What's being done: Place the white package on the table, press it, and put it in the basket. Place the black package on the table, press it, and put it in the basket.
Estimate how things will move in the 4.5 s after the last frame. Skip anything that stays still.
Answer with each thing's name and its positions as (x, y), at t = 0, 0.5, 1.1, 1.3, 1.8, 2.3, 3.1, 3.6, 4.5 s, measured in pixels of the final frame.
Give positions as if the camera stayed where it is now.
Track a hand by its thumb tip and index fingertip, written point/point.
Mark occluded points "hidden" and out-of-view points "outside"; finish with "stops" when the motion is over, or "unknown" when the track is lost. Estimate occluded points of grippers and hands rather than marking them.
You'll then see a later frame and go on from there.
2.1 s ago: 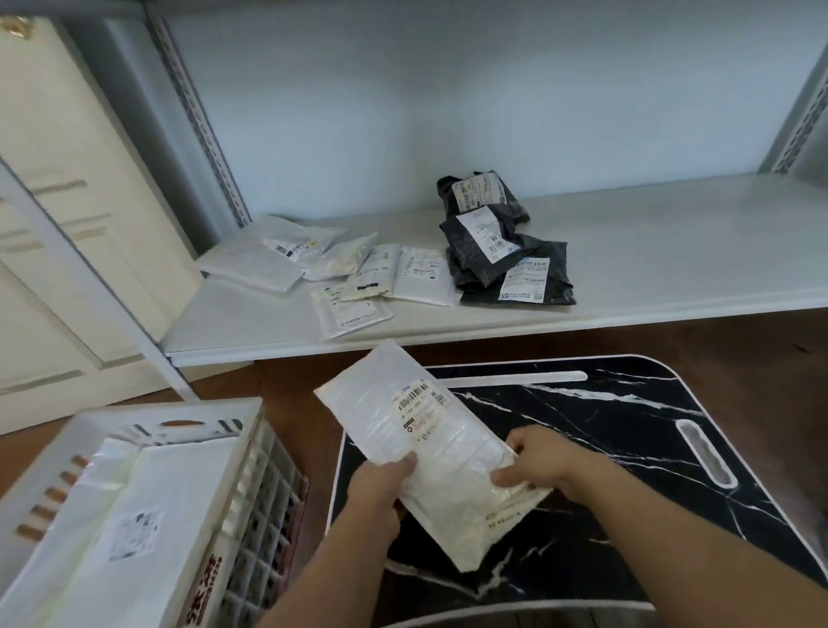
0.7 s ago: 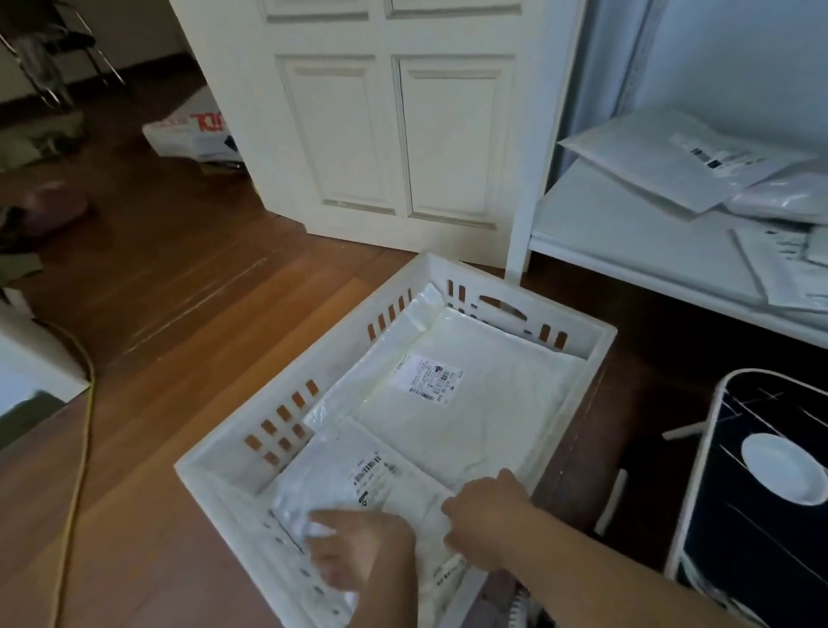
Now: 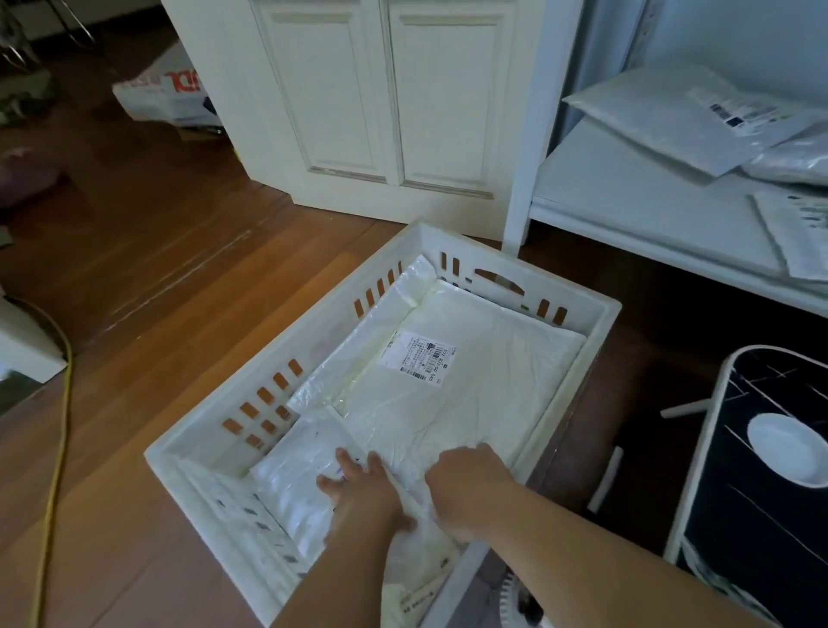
left hand: (414, 520)/(364, 448) (567, 345)/(547, 302) outside outside outside outside outside outside outside
right hand: (444, 489)/(440, 475) (618, 369)/(609, 361) outside outside outside outside outside outside outside

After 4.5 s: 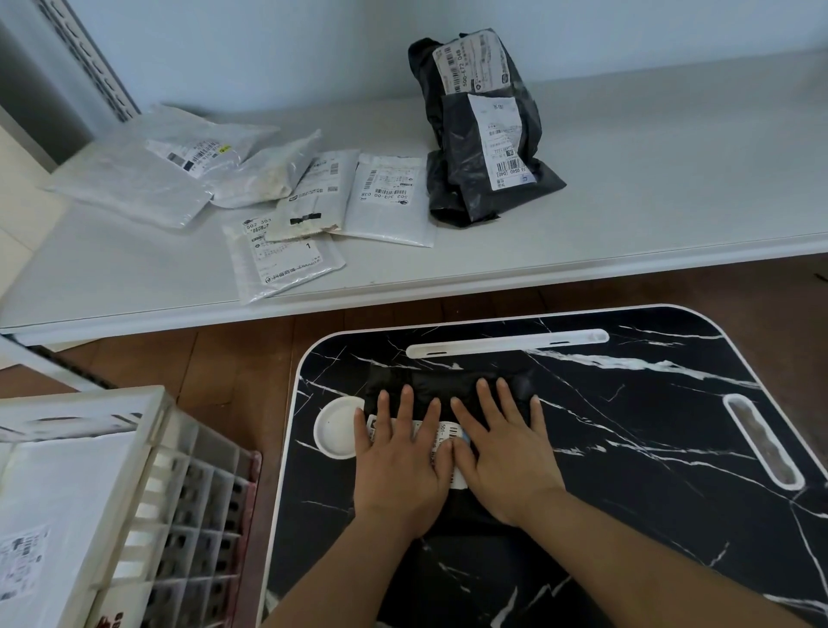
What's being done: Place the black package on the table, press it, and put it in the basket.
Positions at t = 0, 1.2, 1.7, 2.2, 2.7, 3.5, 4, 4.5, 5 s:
black package with blue-marked label: (449, 447) (445, 440) (452, 447) (434, 445) (462, 437) (505, 493) (492, 474) (480, 473) (418, 459)
left hand: (451, 439)/(437, 394) (438, 434)/(430, 423) (440, 439)/(420, 390) (402, 460)/(332, 429) (428, 538)/(424, 508) (463, 521)/(475, 492) (593, 465)/(528, 386) (547, 442)/(523, 401) (397, 415)/(385, 380)
right hand: (456, 435)/(451, 389) (436, 417)/(431, 375) (497, 457)/(510, 397) (490, 485)/(530, 423) (603, 405)/(581, 426) (677, 300)/(598, 387) (698, 266)/(591, 337) (632, 281)/(677, 446) (471, 270)/(469, 375)

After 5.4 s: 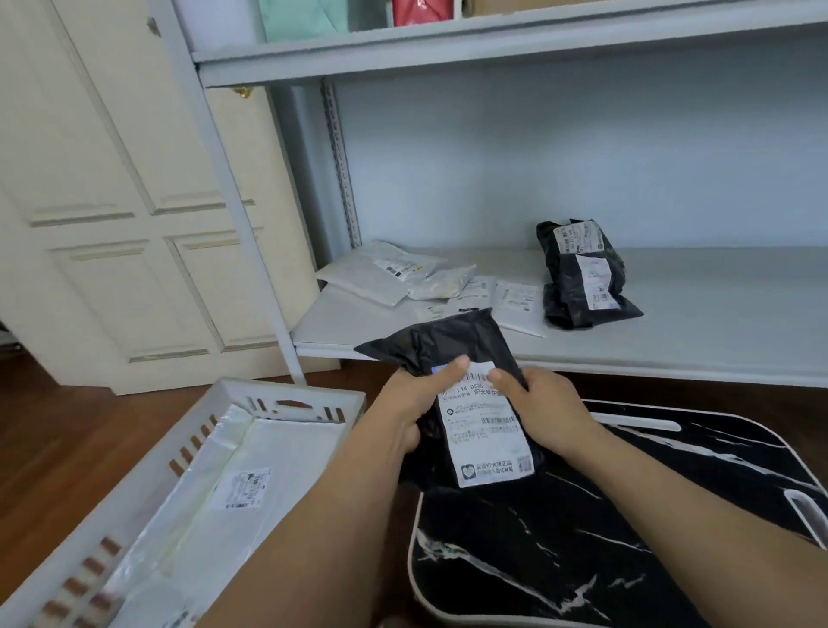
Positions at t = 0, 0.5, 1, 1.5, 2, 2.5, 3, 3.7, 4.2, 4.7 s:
black package with blue-marked label: (463, 404) (291, 401) outside outside outside hidden hidden hidden hidden hidden
small black package with white label: (594, 287) (594, 287) (594, 287) (594, 287) (594, 287) (594, 287) (594, 287) (602, 287) (578, 341) (595, 469)
left hand: (469, 363)/(464, 374) (287, 396)/(283, 387) outside (248, 609)/(204, 561) outside/(223, 596) (371, 387)/(345, 361) (552, 319)/(535, 310) (593, 291)/(596, 288) (554, 322)/(552, 318) (586, 425)/(566, 383)
right hand: (488, 367)/(501, 401) (335, 398)/(350, 404) (225, 575)/(245, 555) (241, 587)/(255, 567) (250, 540)/(261, 517) (393, 409)/(406, 404) (635, 355)/(645, 355) (610, 345)/(613, 355) (619, 352)/(607, 364) (622, 430)/(618, 425)

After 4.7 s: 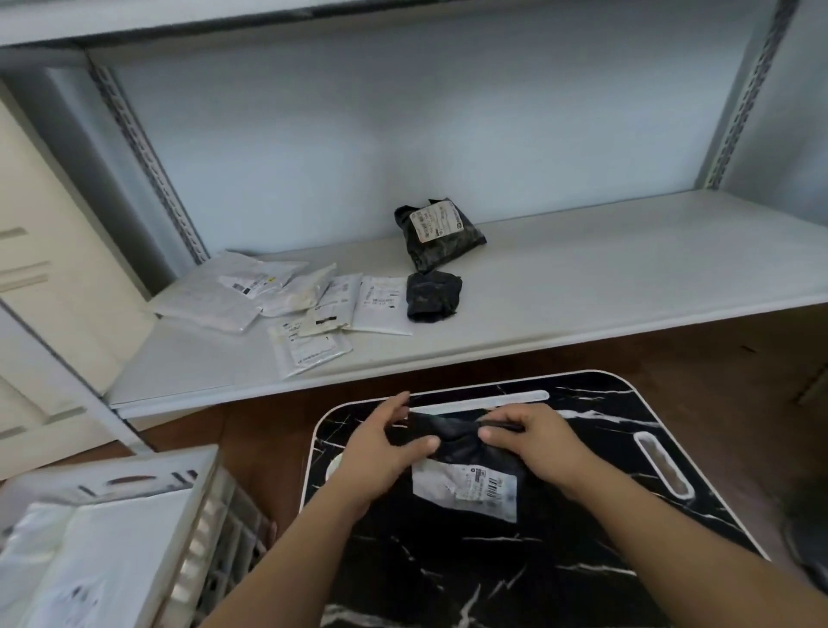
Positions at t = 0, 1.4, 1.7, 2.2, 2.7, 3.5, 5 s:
small black package with white label: (463, 477) (438, 500) (436, 499) (436, 502) (442, 500) stops
left hand: (438, 440)/(417, 395) (433, 503)/(410, 476) (435, 500)/(422, 473) (434, 499)/(422, 480) (435, 499)/(428, 468) (442, 495)/(429, 483) (454, 509)/(409, 447)
right hand: (477, 434)/(472, 430) (436, 502)/(453, 460) (435, 501)/(444, 462) (437, 501)/(443, 470) (440, 494)/(446, 468) (448, 496)/(449, 471) (461, 508)/(482, 460)

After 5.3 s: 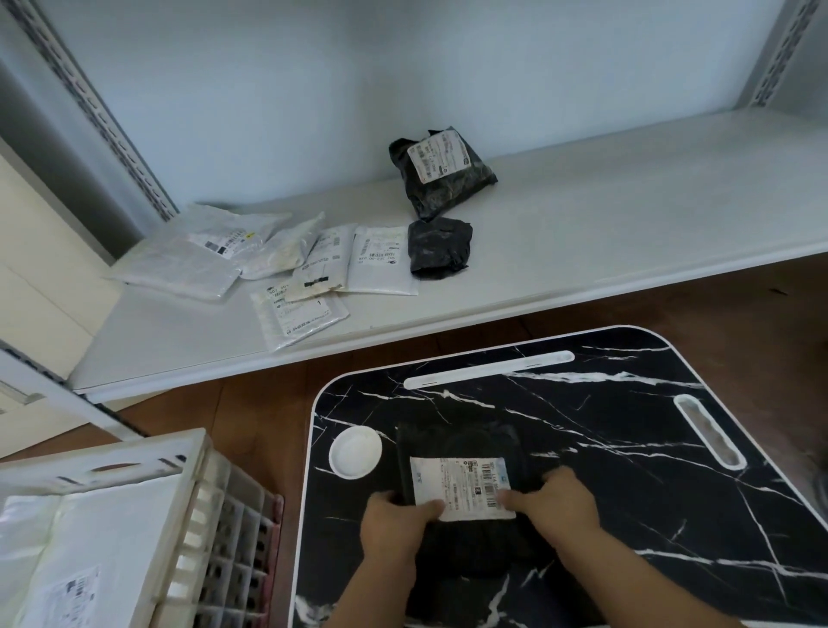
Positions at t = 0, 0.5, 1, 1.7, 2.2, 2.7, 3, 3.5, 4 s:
small black package with white label: (462, 492) (369, 467) (4, 560) (110, 551) (167, 542) (139, 523) stops
left hand: (447, 509)/(411, 499) (373, 491)/(357, 465) (55, 562)/(49, 567) (150, 535)/(144, 521) (207, 566)/(216, 504) (148, 398)/(147, 385) (313, 326)/(319, 317) (407, 272)/(399, 250) (405, 267)/(398, 266)
right hand: (491, 494)/(535, 490) (399, 481)/(401, 459) (119, 483)/(142, 474) (173, 478)/(178, 470) (212, 476)/(228, 462) (265, 382)/(285, 393) (393, 311)/(410, 319) (451, 243)/(446, 216) (415, 219)/(420, 235)

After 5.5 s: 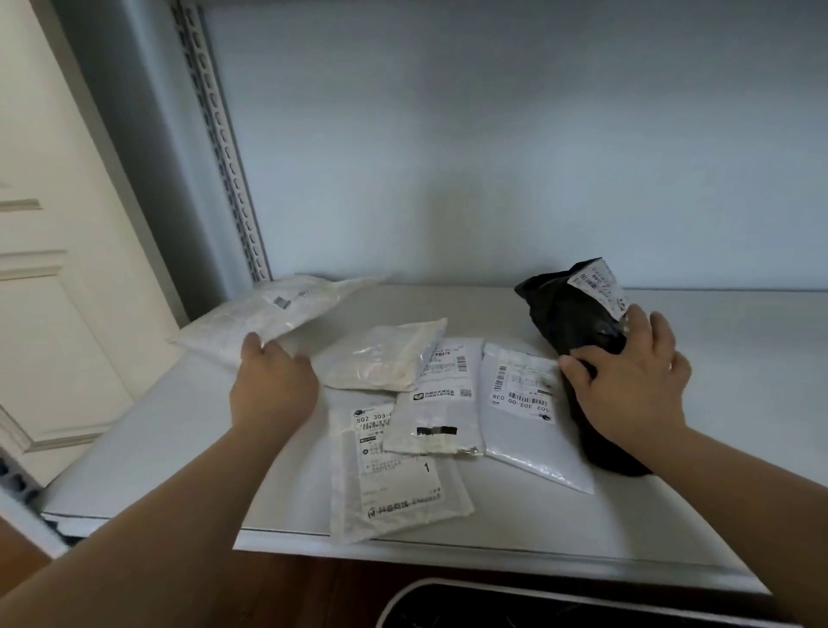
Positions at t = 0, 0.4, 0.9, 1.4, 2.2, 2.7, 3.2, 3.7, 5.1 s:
crinkled black package with orange-marked label: (582, 308) (637, 235) (781, 467) outside hidden outside outside hidden outside
large translucent white mailer with yellow-marked label: (269, 315) (466, 302) hidden hidden hidden hidden hidden hidden hidden
left hand: (297, 348)/(271, 347) (431, 351)/(401, 322) outside/(656, 622) unknown
right hand: (569, 357)/(575, 360) (666, 324)/(693, 283) outside unknown

